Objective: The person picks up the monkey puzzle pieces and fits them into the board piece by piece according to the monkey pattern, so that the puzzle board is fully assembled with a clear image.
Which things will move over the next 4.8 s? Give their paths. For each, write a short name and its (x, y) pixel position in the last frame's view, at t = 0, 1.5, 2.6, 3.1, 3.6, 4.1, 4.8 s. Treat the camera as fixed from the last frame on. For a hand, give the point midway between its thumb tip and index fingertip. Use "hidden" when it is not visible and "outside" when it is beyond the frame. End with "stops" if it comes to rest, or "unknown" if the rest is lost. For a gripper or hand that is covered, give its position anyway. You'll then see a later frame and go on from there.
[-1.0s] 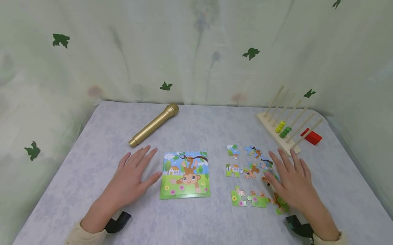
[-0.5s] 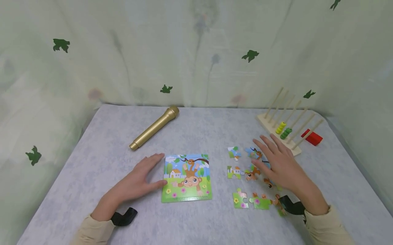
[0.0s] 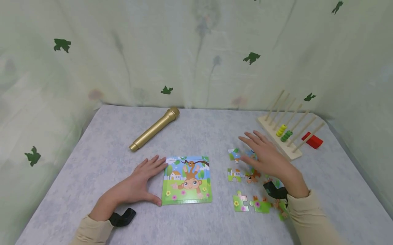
puzzle corner piece with cloud and tree: (235, 154) (234, 155) (230, 154) (225, 151) (217, 150) (210, 150) (206, 153)
left hand: (161, 182) (176, 183) stops
right hand: (234, 148) (232, 155) (228, 155) (223, 152) (216, 151) (207, 152) (202, 155)

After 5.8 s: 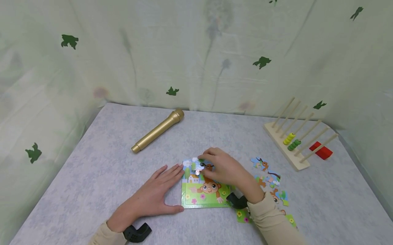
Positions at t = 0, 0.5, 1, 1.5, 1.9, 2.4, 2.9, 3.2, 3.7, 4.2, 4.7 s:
right hand: (194, 165) (190, 168) (189, 170) (189, 170) (188, 170) (188, 170) (193, 166) (200, 165) (207, 164) (218, 161) (227, 159)

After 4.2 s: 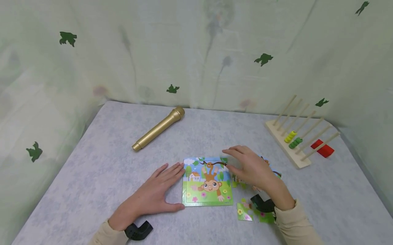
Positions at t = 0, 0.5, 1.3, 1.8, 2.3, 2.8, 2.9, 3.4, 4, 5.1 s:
right hand: (218, 159) (227, 157) (233, 157) (240, 158) (246, 159) (251, 159) stops

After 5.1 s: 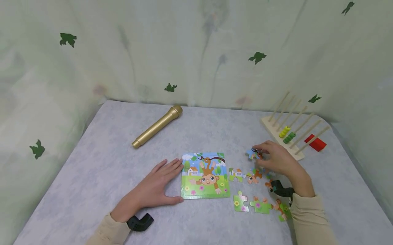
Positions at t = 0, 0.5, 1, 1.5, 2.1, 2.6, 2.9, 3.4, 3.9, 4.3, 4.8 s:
puzzle piece with monkey tail and legs: (254, 154) (254, 153) (249, 151) (245, 149) (234, 151) (225, 153) (221, 155) (213, 158) (207, 162) (204, 162) (204, 163)
right hand: (249, 155) (247, 153) (241, 151) (238, 149) (227, 150) (219, 152) (216, 154) (208, 158) (201, 162) (199, 164) (197, 166)

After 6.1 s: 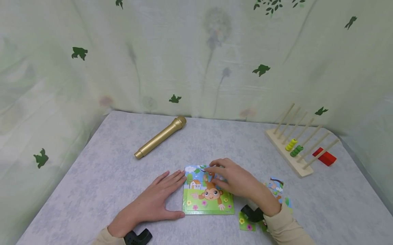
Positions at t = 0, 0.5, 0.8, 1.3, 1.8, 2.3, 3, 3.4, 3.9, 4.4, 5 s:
right hand: (203, 176) (207, 174) (212, 176) (218, 180) (228, 180) (238, 176) (247, 173) (254, 175) (262, 180) (266, 183) (266, 185)

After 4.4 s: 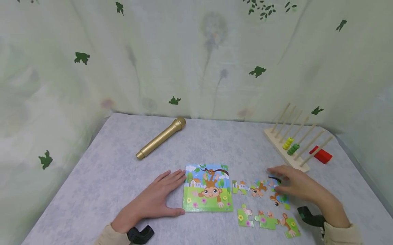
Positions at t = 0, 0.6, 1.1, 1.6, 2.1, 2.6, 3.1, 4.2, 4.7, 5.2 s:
puzzle corner piece with dark branch: (274, 182) (274, 182) (273, 183) (274, 182) (274, 182) (275, 182) (267, 181) (227, 174) (222, 173) (220, 174)
right hand: (264, 181) (264, 183) (265, 182) (265, 182) (265, 183) (267, 183) (260, 181) (222, 172) (217, 174) (215, 174)

